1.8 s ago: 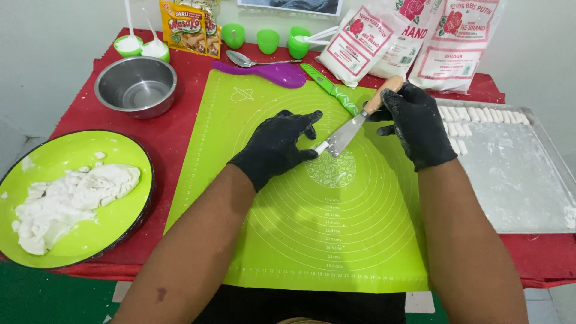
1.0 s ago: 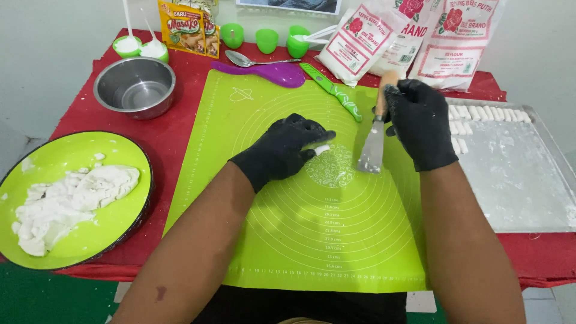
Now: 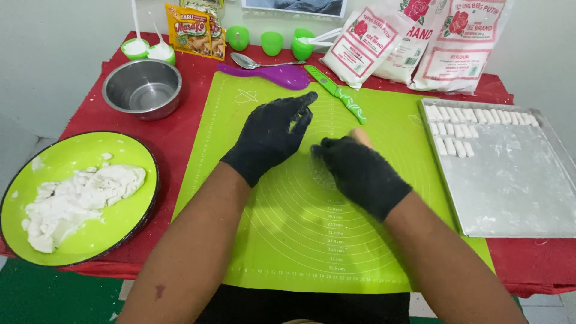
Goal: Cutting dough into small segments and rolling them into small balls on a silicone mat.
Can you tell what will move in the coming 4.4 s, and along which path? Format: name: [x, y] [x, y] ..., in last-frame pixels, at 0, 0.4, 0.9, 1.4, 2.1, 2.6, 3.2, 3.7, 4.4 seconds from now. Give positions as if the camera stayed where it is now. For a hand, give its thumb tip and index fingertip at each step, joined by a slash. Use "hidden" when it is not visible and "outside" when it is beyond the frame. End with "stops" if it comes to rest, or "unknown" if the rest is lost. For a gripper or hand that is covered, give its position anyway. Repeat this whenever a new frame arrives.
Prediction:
small white dough piece: [323, 149] [320, 146] [324, 140] [328, 133] hidden hidden hidden hidden hidden
left hand: [313, 114]/[313, 96] [312, 107]/[314, 93] [322, 123]/[322, 113] [310, 125]/[308, 115] [324, 128]/[319, 96] [328, 136]/[328, 103] [330, 127]/[333, 87] [327, 133]/[331, 96] [330, 137]/[333, 95]
right hand: [324, 162]/[319, 148] [320, 148]/[315, 145] [327, 122]/[327, 113] [329, 133]/[332, 125] [324, 135]/[323, 121] [327, 141]/[323, 131] [329, 135]/[325, 119] [322, 145]/[323, 128] [329, 134]/[337, 122]

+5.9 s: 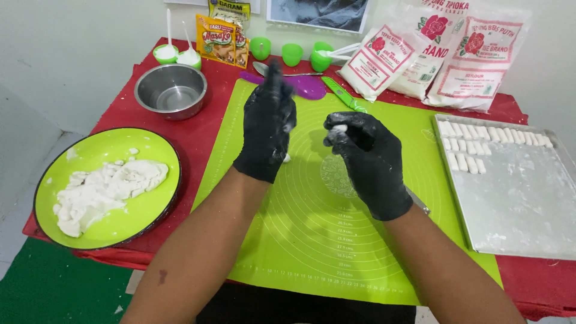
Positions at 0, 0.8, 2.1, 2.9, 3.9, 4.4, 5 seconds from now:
small white dough piece: [339, 129] hidden [362, 123] hidden [331, 165] stops
left hand: [275, 68]/[291, 88] [285, 85]/[311, 72] [342, 107]/[343, 101] [322, 88]/[330, 81] [294, 77]/[311, 72] stops
right hand: [334, 126]/[332, 118] [291, 171]/[289, 125] [352, 126]/[361, 109] [345, 134]/[338, 123] [372, 196]/[361, 142] [372, 197]/[358, 190] [364, 202]/[363, 199]

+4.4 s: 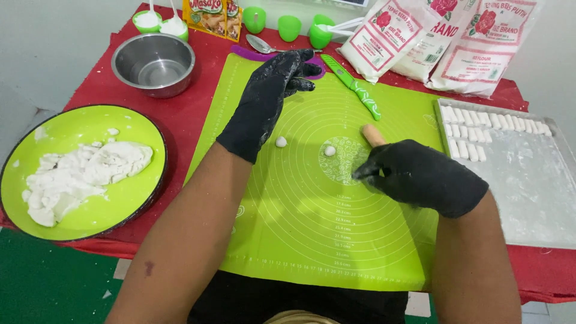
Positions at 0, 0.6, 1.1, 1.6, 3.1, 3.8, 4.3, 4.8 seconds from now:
right hand: [373, 185]/[358, 178] [365, 190]/[363, 187] [366, 174]/[352, 162] [359, 187]/[348, 153] [360, 187]/[354, 182] [327, 155]/[316, 143] [333, 157]/[331, 141] [340, 156]/[325, 135]

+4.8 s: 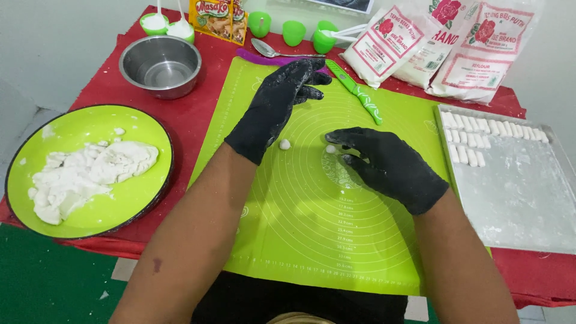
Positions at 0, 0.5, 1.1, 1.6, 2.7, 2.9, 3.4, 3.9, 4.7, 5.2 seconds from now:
metal scraper with wooden handle: [381, 142] [381, 142] [381, 142] [381, 142] [384, 149] [388, 144] [378, 85] [387, 104] stops
left hand: [309, 62]/[323, 61] [314, 100]/[306, 82] [308, 226]/[308, 178] [329, 220]/[322, 175] [327, 219]/[314, 169] [327, 219]/[314, 170] [328, 219]/[318, 170] stops
right hand: [344, 159]/[329, 138] [340, 155]/[329, 146] [343, 153]/[335, 145] [359, 176]/[330, 153] [382, 166]/[390, 140] [384, 152]/[388, 137] [377, 93]/[380, 75] [343, 189]/[335, 147] [314, 162]/[312, 122] [304, 84]/[291, 51]

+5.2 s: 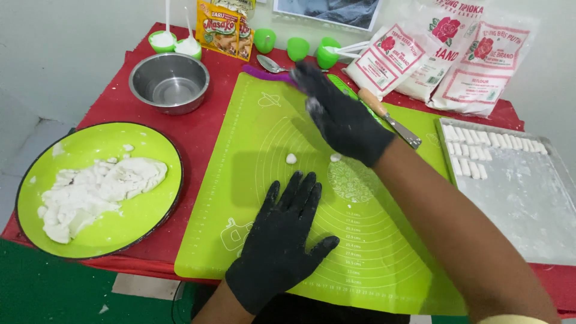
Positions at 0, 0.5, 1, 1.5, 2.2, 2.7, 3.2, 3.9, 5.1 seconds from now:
small white dough piece: [336, 157] [362, 187] hidden hidden hidden hidden [330, 153] hidden hidden
right hand: [310, 103]/[296, 70] [380, 233]/[364, 189] [314, 174]/[307, 136] [308, 125]/[293, 89] [365, 224]/[363, 171] [291, 133]/[279, 102] [319, 131]/[317, 120] [336, 163]/[319, 152] [340, 168]/[324, 157]

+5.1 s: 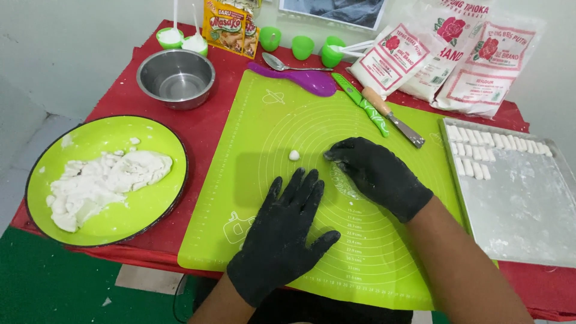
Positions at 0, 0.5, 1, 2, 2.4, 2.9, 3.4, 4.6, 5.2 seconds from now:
small white dough piece: hidden hidden hidden [351, 127] [352, 137] [358, 126] [351, 144] [353, 138] hidden
left hand: [338, 234]/[323, 183] [337, 232]/[322, 178] [335, 233]/[320, 181] [362, 131]/[351, 119] [355, 128]/[350, 127] [350, 127]/[353, 119] [353, 134]/[348, 128] [354, 128]/[351, 120] [356, 126]/[351, 117]
right hand: [342, 166]/[326, 155] [299, 164]/[290, 154] [294, 159]/[283, 153] [354, 133]/[357, 118] [348, 148]/[354, 127] [355, 132]/[360, 113] [359, 138]/[357, 131] [359, 132]/[357, 122] [354, 130]/[354, 118]

